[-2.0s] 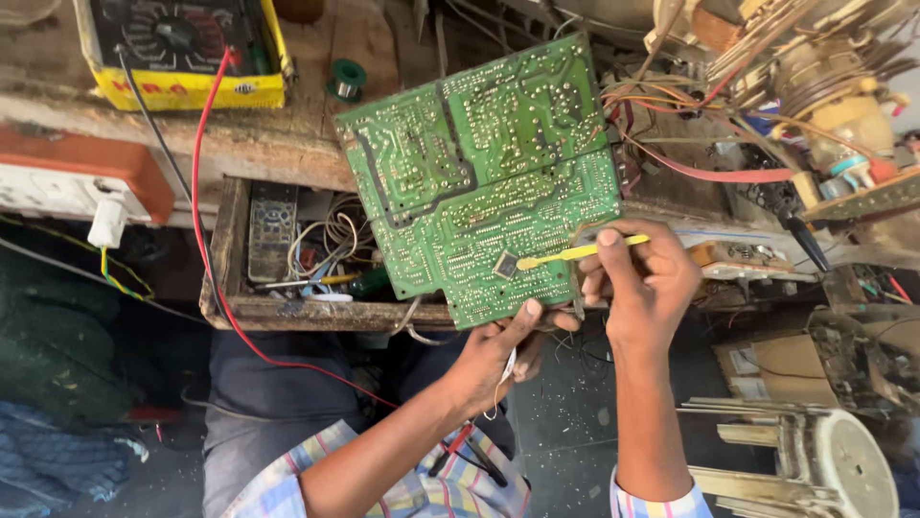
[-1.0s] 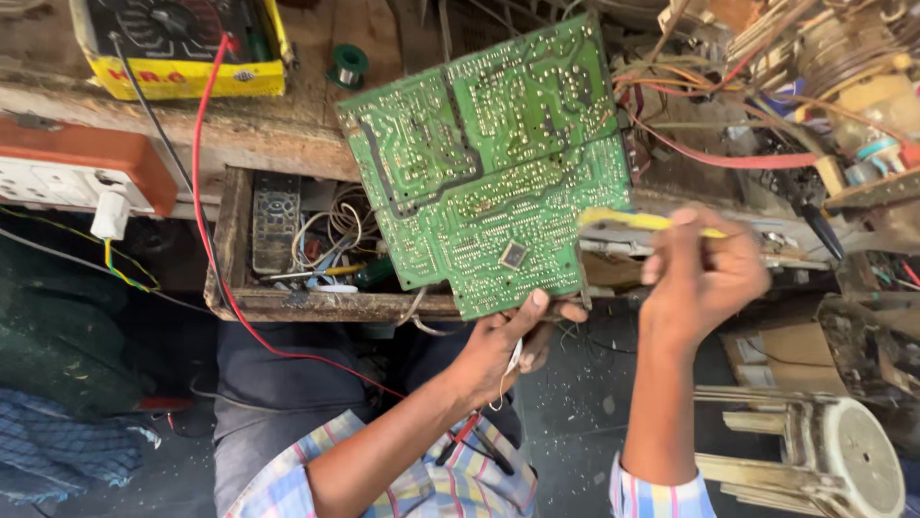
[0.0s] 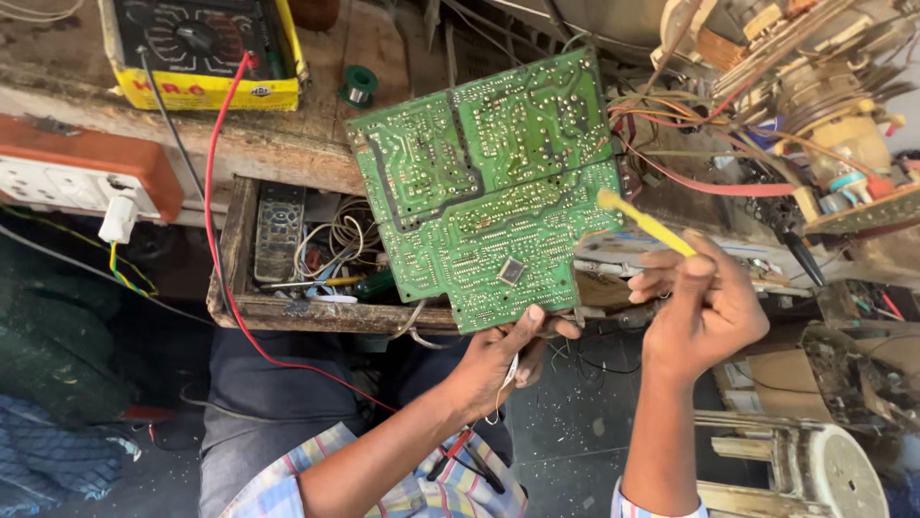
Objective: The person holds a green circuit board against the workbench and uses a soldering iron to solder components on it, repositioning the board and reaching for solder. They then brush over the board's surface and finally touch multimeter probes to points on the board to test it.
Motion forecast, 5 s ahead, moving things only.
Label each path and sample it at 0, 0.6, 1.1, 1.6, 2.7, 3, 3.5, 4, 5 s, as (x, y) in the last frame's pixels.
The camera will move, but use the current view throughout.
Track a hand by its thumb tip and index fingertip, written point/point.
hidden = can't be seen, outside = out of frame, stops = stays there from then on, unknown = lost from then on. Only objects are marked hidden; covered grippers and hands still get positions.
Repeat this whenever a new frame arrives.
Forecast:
yellow toothbrush: (654, 229) (543, 218) (534, 216) (527, 215) (526, 212) (537, 204) (532, 215) (530, 210) (526, 205)
right hand: (685, 256)/(681, 232) (584, 254)/(559, 235) (579, 255)/(559, 238) (578, 251)/(553, 236) (572, 248)/(549, 237) (574, 248)/(554, 233) (569, 251)/(552, 238) (571, 248)/(550, 235) (561, 250)/(545, 239)

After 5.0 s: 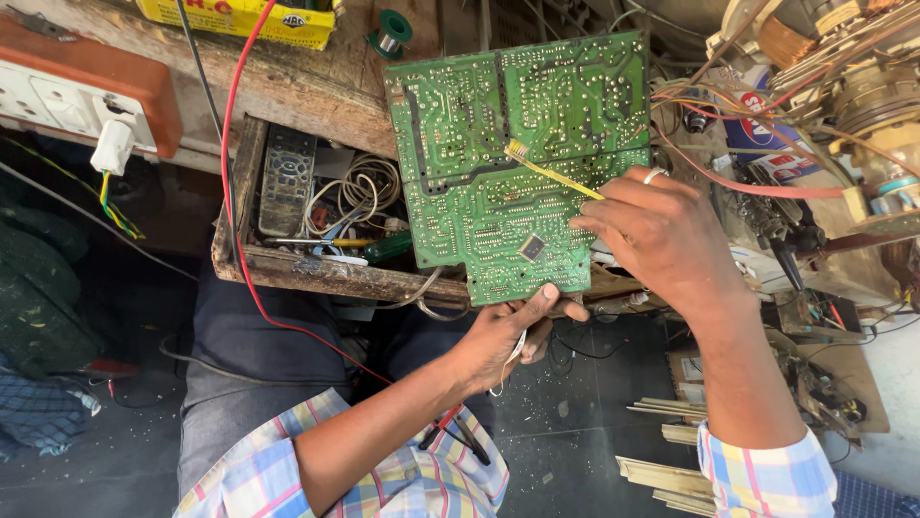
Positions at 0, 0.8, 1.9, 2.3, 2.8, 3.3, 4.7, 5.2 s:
green circuit board: (522, 164) (524, 165) (532, 166) (533, 165) (532, 165) (532, 166) (579, 172) (579, 172)
yellow toothbrush: (566, 181) (572, 196) (646, 142) (647, 141) (628, 144) (627, 147) hidden hidden
red multimeter probe: (441, 424) (441, 424) (441, 424) (441, 424) (441, 424) (441, 424) (441, 424) (431, 387)
blue and white solder spool: (517, 345) (517, 347) (518, 347) (519, 347) (518, 346) (516, 346) hidden (345, 218)
left hand: (548, 287)/(567, 299) (549, 288)/(568, 303) (549, 288)/(566, 308) (550, 287)/(568, 306) (549, 288)/(568, 304) (549, 288)/(567, 303) (394, 374)/(403, 358) (437, 435)/(463, 438)
right hand: (595, 230)/(582, 217) (601, 240)/(595, 222) (596, 235)/(617, 193) (599, 234)/(619, 189) (589, 236)/(612, 187) (586, 235)/(611, 187) (510, 412)/(499, 394) (486, 450)/(470, 438)

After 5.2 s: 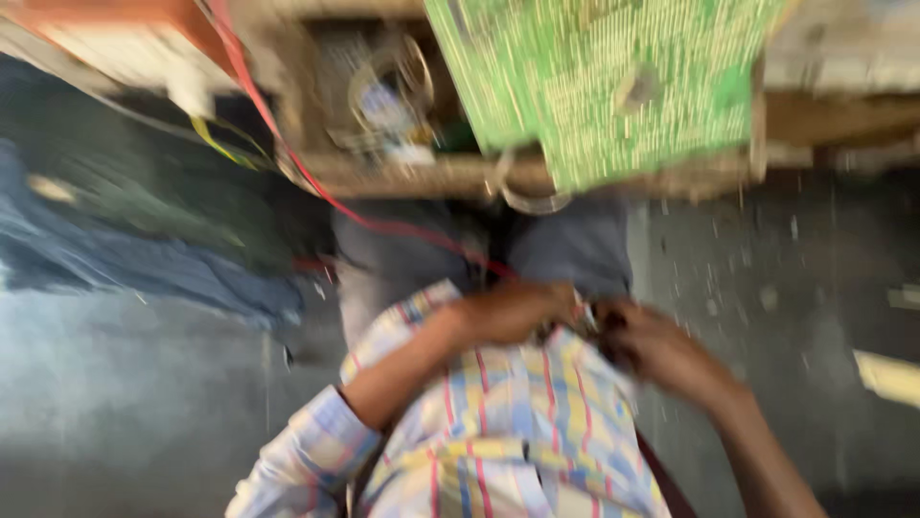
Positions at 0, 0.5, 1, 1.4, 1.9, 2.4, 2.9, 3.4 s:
red multimeter probe: (521, 284) (438, 216) (366, 159) (295, 104) (185, 17) (566, 107) (599, 127) (600, 131)
black multimeter probe: (601, 328) (664, 269) (734, 205) (793, 170) (868, 231) (770, 154) (777, 177) (779, 176)
left hand: (553, 327)/(583, 331) (392, 252)/(440, 230) outside outside outside (622, 95)/(630, 62) (647, 117)/(668, 63) (633, 130)/(669, 64)
right hand: (620, 344)/(601, 329) (646, 295)/(641, 272) (701, 232)/(705, 212) (733, 190)/(743, 173) (864, 210)/(877, 190) (737, 126)/(786, 81) (730, 114)/(757, 81) (731, 115)/(755, 84)

